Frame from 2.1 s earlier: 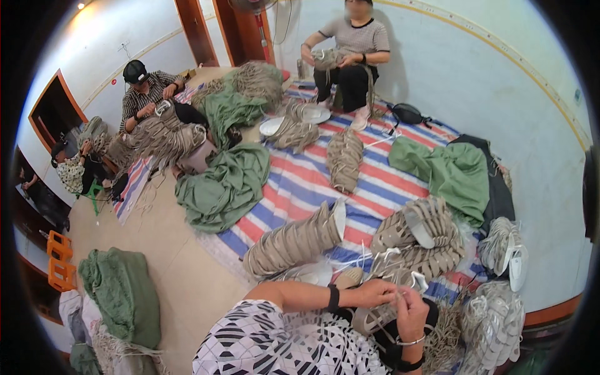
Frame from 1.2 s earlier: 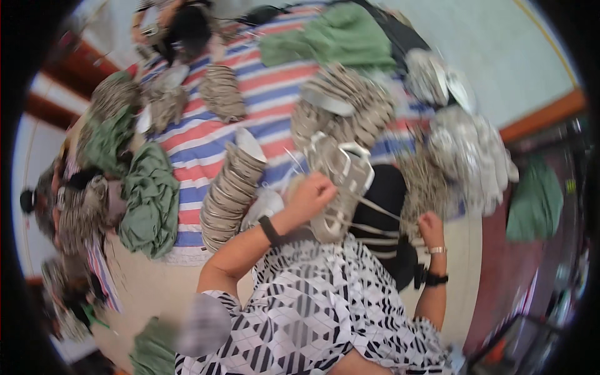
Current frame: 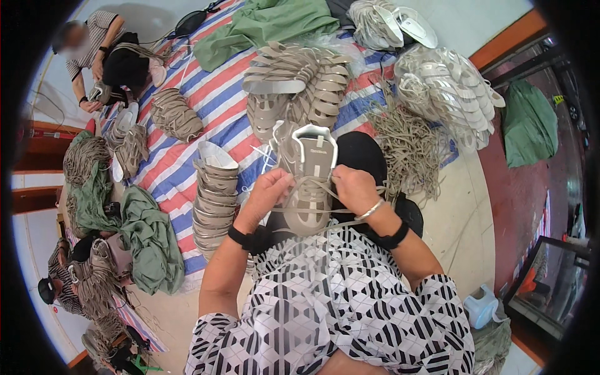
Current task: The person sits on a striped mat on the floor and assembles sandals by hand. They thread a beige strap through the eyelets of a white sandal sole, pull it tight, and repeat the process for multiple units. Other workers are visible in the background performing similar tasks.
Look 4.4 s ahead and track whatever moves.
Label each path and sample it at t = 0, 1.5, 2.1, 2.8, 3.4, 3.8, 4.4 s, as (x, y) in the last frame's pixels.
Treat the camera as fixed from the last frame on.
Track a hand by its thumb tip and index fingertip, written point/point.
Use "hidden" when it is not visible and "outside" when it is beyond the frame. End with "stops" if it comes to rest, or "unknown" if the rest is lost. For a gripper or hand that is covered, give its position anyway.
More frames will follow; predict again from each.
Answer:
beige shoelace: (314, 188) (312, 179) (329, 182) (316, 183) (319, 186) (324, 183) (326, 182)
left hand: (291, 176)/(292, 186) (307, 164)/(302, 161) (311, 164)/(308, 161) (304, 166)/(303, 162) (308, 166)/(307, 163) (311, 165)/(317, 155) (326, 175)/(324, 170)
right hand: (336, 178)/(339, 178) (336, 168)/(336, 167) (364, 110)/(354, 115) (310, 141)/(308, 145) (326, 151)/(324, 155) (327, 148)/(325, 153) (321, 150)/(320, 150)

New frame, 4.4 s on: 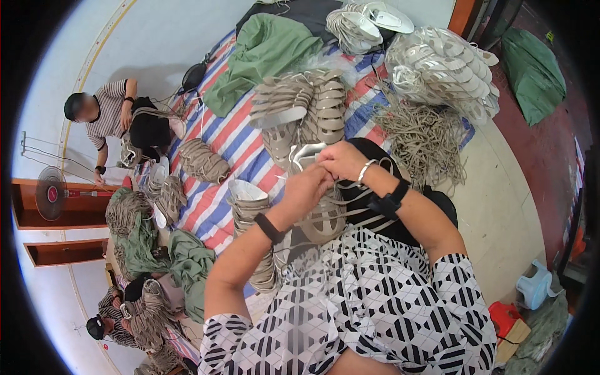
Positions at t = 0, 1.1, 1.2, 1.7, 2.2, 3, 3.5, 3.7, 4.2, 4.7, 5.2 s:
beige shoelace: (334, 191) (328, 189) (328, 190) (328, 197) (329, 194) (337, 195) (324, 199) (315, 197) (334, 185) (330, 186) (327, 187)
left hand: (331, 186)/(328, 181) (314, 174)/(314, 170) (316, 178)/(312, 174) (315, 183)/(314, 179) (317, 184)/(314, 183) (333, 180)/(324, 178) (318, 177)/(317, 175) (258, 162)/(271, 176) (267, 171)/(278, 169) (283, 192)/(288, 183) (303, 202)/(308, 196)
right hand: (322, 165)/(323, 164) (333, 165)/(336, 163) (335, 172)/(338, 170) (335, 178)/(340, 178) (334, 179)/(335, 177) (351, 177)/(360, 178) (340, 191)/(352, 191) (348, 195)/(352, 195) (418, 128)/(423, 148) (406, 152)/(402, 153) (349, 176)/(345, 169)

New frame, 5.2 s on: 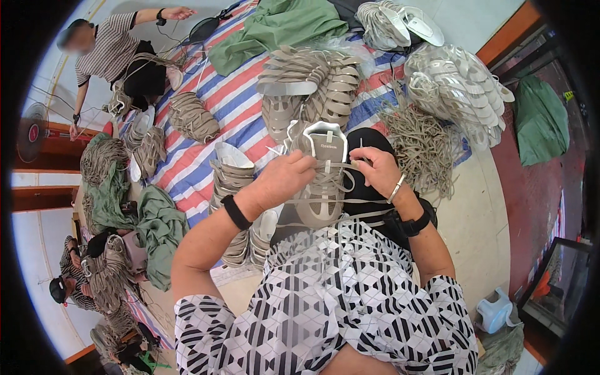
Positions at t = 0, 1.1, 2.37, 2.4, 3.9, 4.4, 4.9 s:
left hand: (304, 180)/(309, 176) (308, 176)/(302, 166) (250, 135)/(252, 132) (251, 136)/(252, 132) (288, 151)/(295, 148) (299, 166)/(301, 172) (300, 167)/(302, 174)
right hand: (356, 164)/(352, 156) (405, 149)/(404, 148) (345, 174)/(345, 171) (345, 174)/(345, 171) (359, 154)/(357, 149) (345, 165)/(348, 165) (346, 165)/(347, 165)

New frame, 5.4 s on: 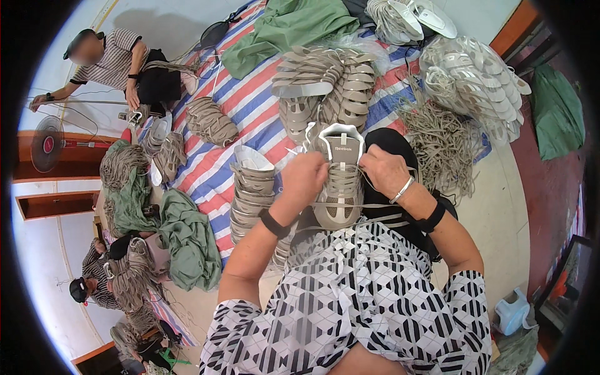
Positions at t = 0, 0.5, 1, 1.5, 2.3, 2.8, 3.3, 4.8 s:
beige shoelace: (342, 175) (343, 177) (358, 171) (359, 176) (351, 170) (335, 179) (337, 180) (368, 163)
left hand: (328, 165)/(320, 163) (312, 166)/(321, 156) (339, 172)/(350, 161) (351, 180)/(349, 174) (316, 169)/(321, 162) (310, 172)/(315, 164) (313, 171)/(314, 161) (334, 144)/(335, 138)
right hand: (366, 169)/(367, 166) (360, 161)/(364, 162) (369, 114)/(364, 116) (352, 129)/(352, 132) (395, 155)/(394, 156) (326, 164)/(327, 165) (328, 167)/(327, 165) (568, 136)/(569, 143)

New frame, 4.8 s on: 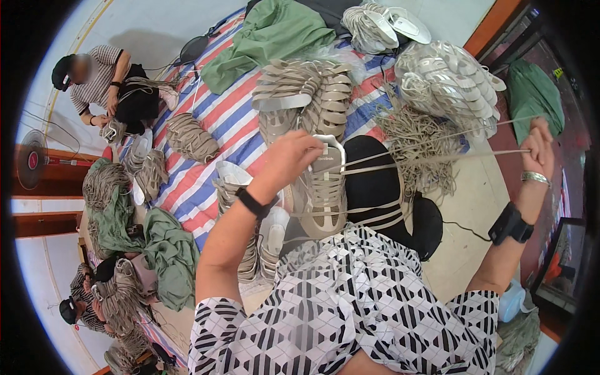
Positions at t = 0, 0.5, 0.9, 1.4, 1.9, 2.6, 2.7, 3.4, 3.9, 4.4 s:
beige shoelace: (352, 169) (340, 166) (321, 178) (321, 179) (321, 180) (320, 182) (320, 182) (322, 182) (324, 182) (327, 177)
left hand: (317, 153)/(318, 147) (222, 118)/(230, 122) (171, 182)/(173, 178) (256, 160)/(260, 152) (290, 173)/(295, 172) (298, 177)/(300, 184) (299, 176)/(299, 185) (301, 170)/(299, 162) (299, 175)/(301, 168) (304, 144)/(313, 147)
right hand: (544, 124)/(546, 130) (521, 118)/(515, 116) (448, 165)/(446, 170) (350, 167)/(351, 167) (345, 172)/(350, 172) (343, 170)/(348, 170) (347, 169)/(347, 168) (352, 168)/(346, 162) (345, 166)/(341, 163) (355, 120)/(351, 122)

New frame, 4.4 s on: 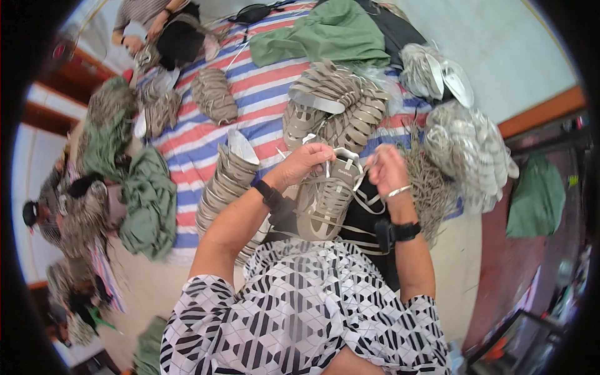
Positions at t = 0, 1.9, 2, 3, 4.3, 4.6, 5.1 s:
beige shoelace: (336, 188) (356, 187) (354, 187) (348, 194) (331, 178) (330, 177) (329, 185)
left hand: (328, 151)/(333, 157) (361, 177)/(365, 169) (358, 173)/(361, 163) (326, 204)/(322, 199) (295, 141)/(308, 145) (257, 138)/(265, 133) (223, 127)/(230, 124)
right hand: (381, 148)/(377, 149) (427, 161)/(413, 162) (434, 159)/(418, 161) (396, 171)/(386, 166) (405, 172)/(395, 168) (390, 178)/(388, 176) (362, 196)/(363, 198)

